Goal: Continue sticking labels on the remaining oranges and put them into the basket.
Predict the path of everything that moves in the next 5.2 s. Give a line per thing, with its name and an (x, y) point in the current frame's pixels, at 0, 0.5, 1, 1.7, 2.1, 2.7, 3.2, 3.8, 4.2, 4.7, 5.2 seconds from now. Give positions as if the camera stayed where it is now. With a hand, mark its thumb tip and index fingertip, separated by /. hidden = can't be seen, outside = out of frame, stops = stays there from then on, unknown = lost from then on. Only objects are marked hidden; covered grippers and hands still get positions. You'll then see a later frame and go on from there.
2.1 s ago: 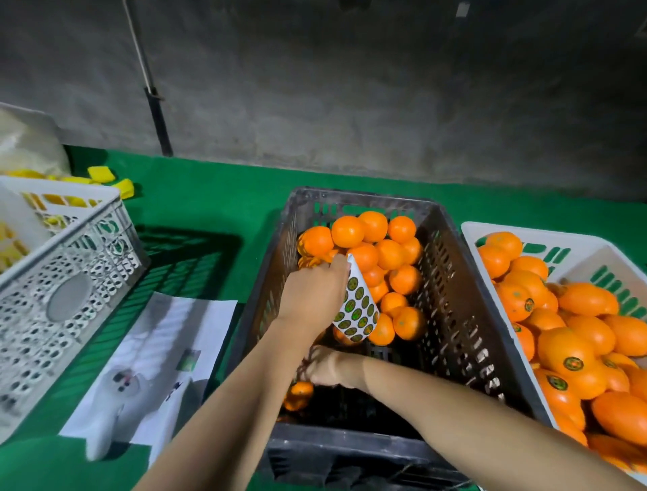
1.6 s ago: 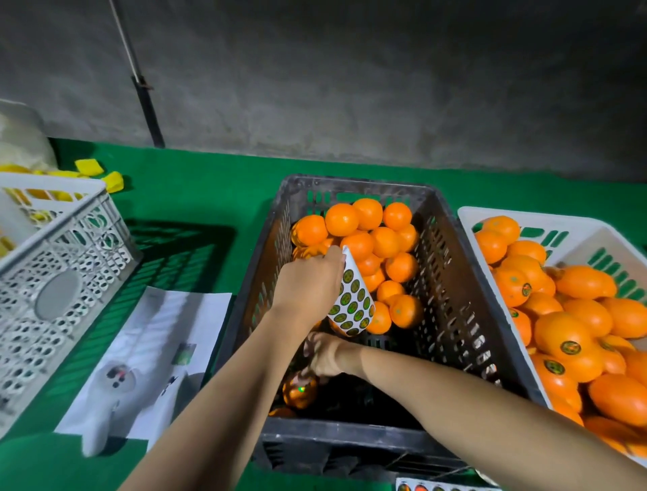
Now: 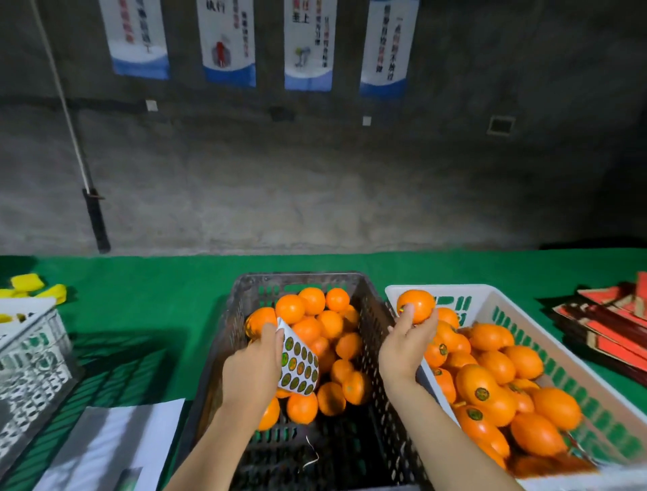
white sheet of oval stickers: (296, 361) (306, 367) (316, 373) (321, 379) (320, 387) (325, 389) (326, 399) (325, 399) (315, 374) (314, 373) (295, 357)
orange with green stem: (416, 305) (433, 331) (455, 363) stops

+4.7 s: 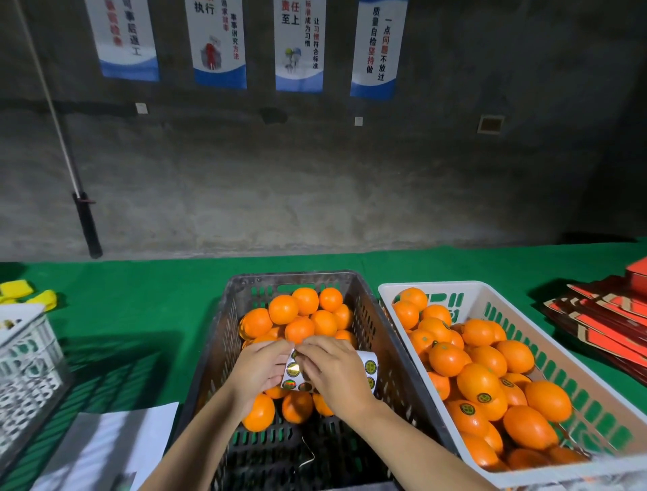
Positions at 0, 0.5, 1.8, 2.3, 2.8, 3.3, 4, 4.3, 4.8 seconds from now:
white sheet of oval stickers: (306, 373) (286, 357) (302, 366) (304, 367) (273, 322) (298, 346) (302, 370) (296, 364) (303, 377)
orange: hidden hidden outside (259, 460) (277, 375) (409, 304) (529, 391) stops
left hand: (294, 342)/(295, 348) (269, 336)/(261, 347) (282, 343)/(274, 344) (286, 346)/(277, 348) (239, 326)/(242, 332) (268, 328)/(262, 343) (277, 343)/(270, 351) (271, 335)/(271, 350) (291, 346)/(292, 344)
right hand: (300, 359)/(296, 347) (308, 372)/(309, 377) outside unknown

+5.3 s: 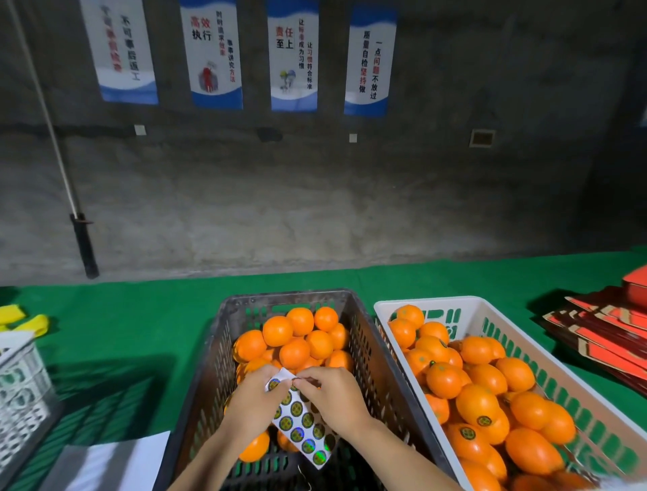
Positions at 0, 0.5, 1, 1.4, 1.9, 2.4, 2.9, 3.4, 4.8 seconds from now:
white sheet of oval stickers: (301, 421) (283, 446) (265, 473) (265, 477) (266, 477) (266, 475) (266, 459) (269, 454) (280, 387)
orange: (322, 424) (322, 424) (322, 424) (318, 420) (318, 422) (318, 434) (310, 410) (374, 318) hidden
left hand: (288, 376)/(278, 389) (270, 378)/(261, 393) (253, 400)/(251, 408) (260, 394)/(254, 404) (263, 391)/(254, 403) (260, 390)/(254, 402) (257, 381)/(251, 391) (261, 380)/(253, 384) (256, 354)/(254, 382)
right hand: (294, 378)/(290, 381) (296, 373)/(297, 381) (333, 401)/(331, 411) (323, 411)/(326, 420) (323, 412)/(330, 407) (320, 445)/(331, 412) (310, 428)/(321, 422) (393, 317)/(349, 322) (279, 382)/(280, 369)

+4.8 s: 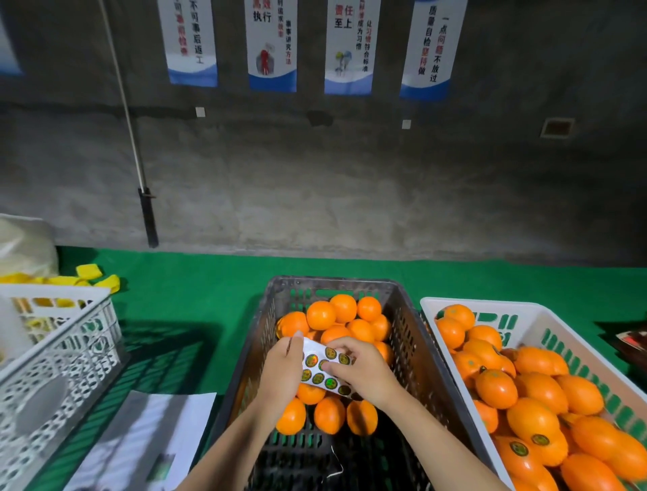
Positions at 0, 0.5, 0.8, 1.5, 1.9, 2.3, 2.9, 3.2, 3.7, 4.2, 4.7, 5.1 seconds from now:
white sheet of oval stickers: (323, 368) (324, 382) (322, 384) (302, 405) (304, 401) (304, 403) (303, 405) (303, 404) (307, 399) (308, 401) (312, 379) (321, 358)
orange: (362, 417) (362, 417) (362, 417) (362, 417) (359, 415) (359, 417) (356, 433) (359, 405) (393, 320) (464, 328) (522, 356) (522, 356)
left hand: (303, 334)/(300, 360) (316, 354)/(314, 360) (316, 349)/(310, 363) (301, 351)/(293, 354) (304, 350)/(297, 350) (305, 349)/(297, 350) (306, 350)/(297, 351) (306, 351)/(297, 351) (308, 353)/(301, 351) (312, 354)/(304, 352) (312, 346)/(304, 345) (305, 332)/(304, 347)
right hand: (323, 364)/(325, 351) (326, 359)/(324, 355) (326, 359)/(322, 357) (371, 385)/(371, 392) (360, 404)/(379, 401) (357, 405)/(372, 407) (345, 434)/(357, 408) (355, 379)/(370, 392) (409, 315)/(383, 322) (480, 335)/(440, 313) (397, 310)/(388, 307) (327, 348)/(328, 328)

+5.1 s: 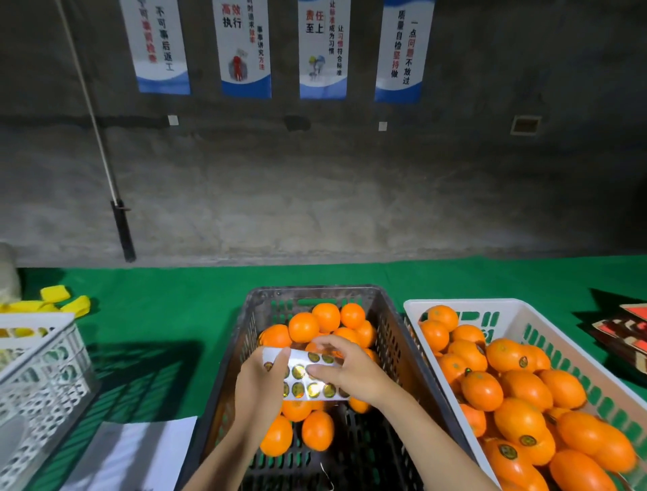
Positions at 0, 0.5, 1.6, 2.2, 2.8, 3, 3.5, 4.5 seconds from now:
white sheet of oval stickers: (302, 375) (302, 372) (308, 385) (298, 403) (289, 427) (291, 407) (300, 398) (300, 398)
orange: hidden hidden hidden hidden (349, 417) (349, 417) (349, 417) outside
left hand: (285, 348)/(284, 363) (296, 354)/(294, 357) (297, 368)/(310, 373) (289, 368)/(294, 385) (265, 398)/(267, 402) (266, 387)/(265, 392) (288, 372)/(266, 390) (286, 376)/(263, 392)
right hand: (308, 364)/(308, 341) (313, 361)/(312, 349) (306, 377)/(302, 368) (304, 371)/(300, 370) (347, 366)/(348, 372) (348, 388)/(352, 388) (329, 487)/(333, 490) outside

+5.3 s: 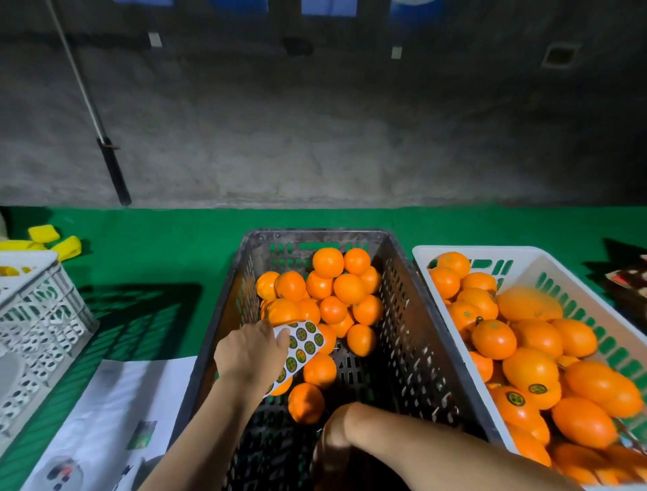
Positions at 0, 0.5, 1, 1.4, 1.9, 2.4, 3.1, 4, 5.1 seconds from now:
white sheet of oval stickers: (298, 350) (296, 285) (308, 309) (313, 316) (316, 325) (304, 323) (314, 346) (292, 315) (289, 316)
orange: (330, 369) (334, 315) (452, 267) (477, 283) (485, 271) stops
left hand: (288, 323)/(263, 334) (284, 296)/(274, 311) (277, 298)/(278, 322) (283, 307)/(277, 325) (297, 318)/(288, 326) (283, 319)/(278, 322) (291, 319)/(288, 331) (269, 318)/(269, 307) (271, 321)/(270, 309)

